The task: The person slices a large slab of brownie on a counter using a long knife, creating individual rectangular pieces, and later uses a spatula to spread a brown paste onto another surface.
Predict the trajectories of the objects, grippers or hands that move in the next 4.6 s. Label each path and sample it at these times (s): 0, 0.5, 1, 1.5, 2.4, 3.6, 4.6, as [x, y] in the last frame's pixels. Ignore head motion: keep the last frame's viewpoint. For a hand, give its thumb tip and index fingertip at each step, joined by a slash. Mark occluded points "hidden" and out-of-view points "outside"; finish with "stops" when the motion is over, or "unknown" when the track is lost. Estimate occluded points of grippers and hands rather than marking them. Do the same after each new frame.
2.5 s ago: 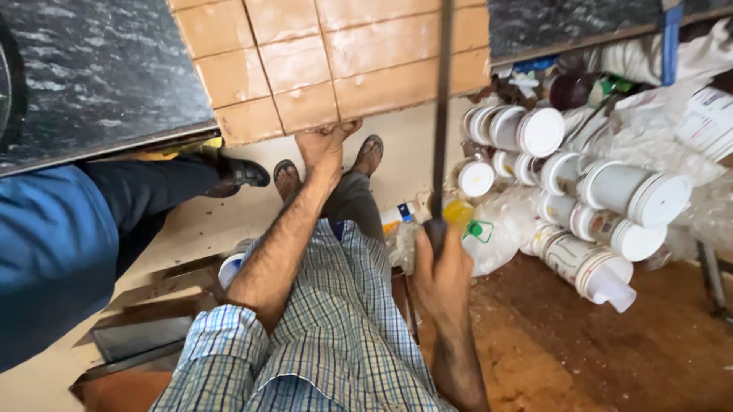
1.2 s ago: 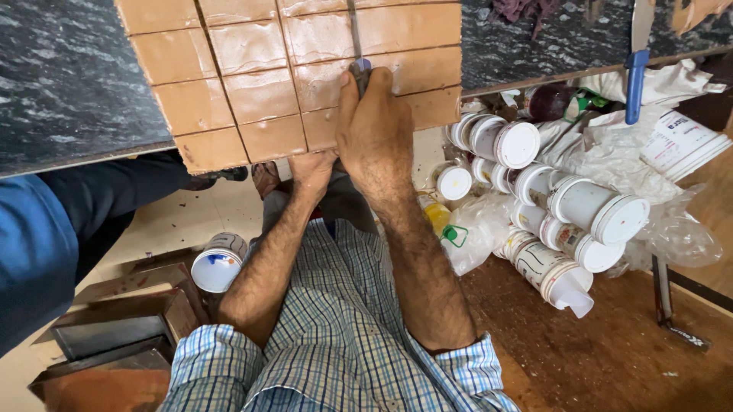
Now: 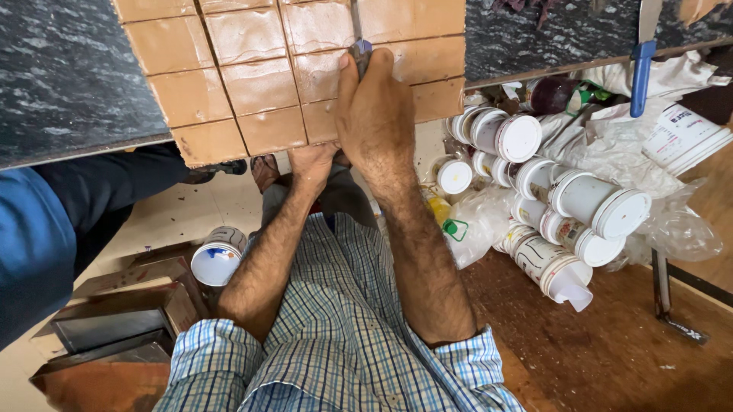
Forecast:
frosted brownie slab on board: [300, 66] [295, 81] [279, 110] [288, 122] [294, 102] [309, 35] [288, 88]
long knife with dark handle: [357, 29] [354, 44] [348, 120] [360, 142] [367, 184] [428, 2] [400, 86]
left hand: [343, 138]/[330, 123] [341, 135]/[323, 119] [331, 127]/[322, 118] [336, 120]/[325, 112] [340, 116]/[325, 101] [388, 124]/[376, 111] [371, 115]/[360, 110]
right hand: [343, 59]/[362, 76] [341, 69]/[365, 78] [342, 160]/[366, 156] [356, 190]/[377, 188] [383, 274]/[401, 265] [414, 41]/[430, 53] [392, 130]/[417, 130]

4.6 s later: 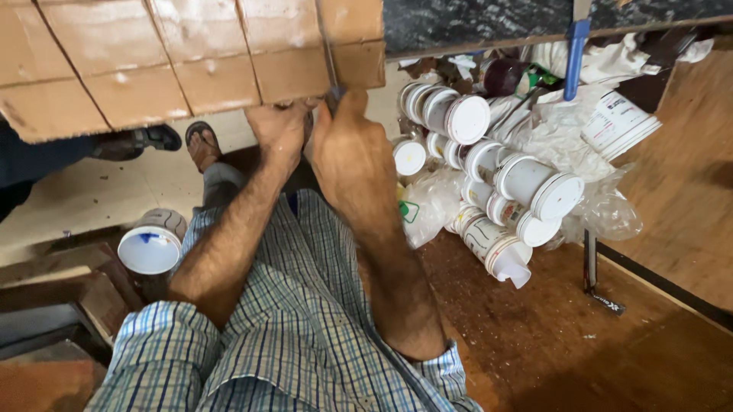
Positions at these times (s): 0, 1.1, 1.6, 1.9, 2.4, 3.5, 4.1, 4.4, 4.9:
frosted brownie slab on board: [189, 51] [196, 64] outside outside hidden hidden hidden hidden hidden
long knife with dark handle: [329, 57] [348, 159] [464, 241] [464, 267] [615, 262] [670, 160] outside outside outside
blue-handled spatula: [577, 40] [577, 40] [577, 40] [577, 40] [577, 40] [577, 40] [577, 40] [577, 40] outside
left hand: [311, 92]/[298, 86] [307, 89]/[294, 75] [317, 114]/[312, 75] [257, 106]/[260, 70] outside outside outside outside outside
right hand: [320, 108]/[351, 109] [329, 210]/[347, 206] [395, 301]/[401, 307] [385, 302]/[394, 300] [424, 283]/[438, 279] [459, 249]/[469, 229] [620, 85]/[644, 76] [634, 38]/[668, 20] [551, 52]/outside

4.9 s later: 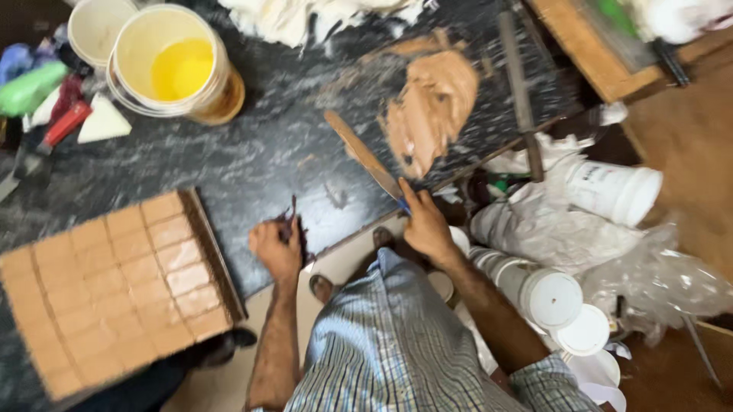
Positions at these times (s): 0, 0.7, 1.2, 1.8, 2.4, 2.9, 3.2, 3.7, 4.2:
blue-handled spatula: [372, 166] [388, 153] [365, 177] [429, 147] [419, 140] [382, 173] [355, 180] [416, 167] [363, 186]
maroon rag: [286, 229] [216, 258] [198, 263] [198, 255] [195, 258] [187, 258] [182, 260] [188, 266] [150, 300]
left hand: [293, 220]/[283, 228] [263, 245]/[254, 237] [261, 239]/[253, 241] [259, 229]/[251, 233] [252, 234]/[242, 237] [246, 235]/[238, 238] [246, 235]/[238, 237] [267, 234]/[257, 223] [251, 238]/[243, 235]
right hand: [405, 216]/[406, 176] [403, 199]/[390, 173] [404, 214]/[392, 190] [455, 196]/[445, 177] [433, 180]/[446, 166] [425, 214]/[412, 187] [395, 215]/[378, 186] [430, 211]/[419, 188] [376, 222]/[369, 195]

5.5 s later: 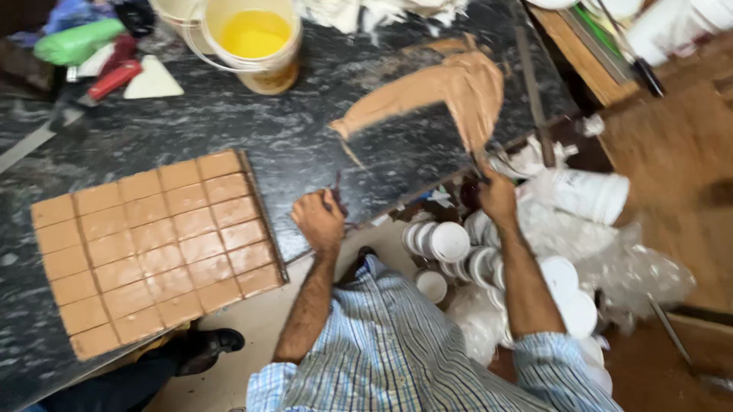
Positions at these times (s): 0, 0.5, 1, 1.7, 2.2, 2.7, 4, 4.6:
blue-handled spatula: [470, 143] [401, 129] [459, 135] [394, 164] [382, 156] [392, 100] [421, 174] [421, 174]
maroon rag: [330, 203] [337, 203] [337, 206] [334, 213] [337, 209] [348, 202] [381, 168] [400, 179]
left hand: [332, 196]/[325, 196] [330, 192]/[326, 192] [330, 193]/[325, 196] [330, 197]/[325, 203] [336, 198]/[324, 199] [351, 195]/[341, 192] [396, 243]/[391, 233] outside
right hand: [483, 186]/[482, 160] [420, 173]/[428, 152] [454, 198]/[455, 171] [411, 216]/[408, 197] [418, 218]/[419, 193] [422, 161]/[426, 139] [375, 150]/[379, 161] [375, 269]/[369, 275]

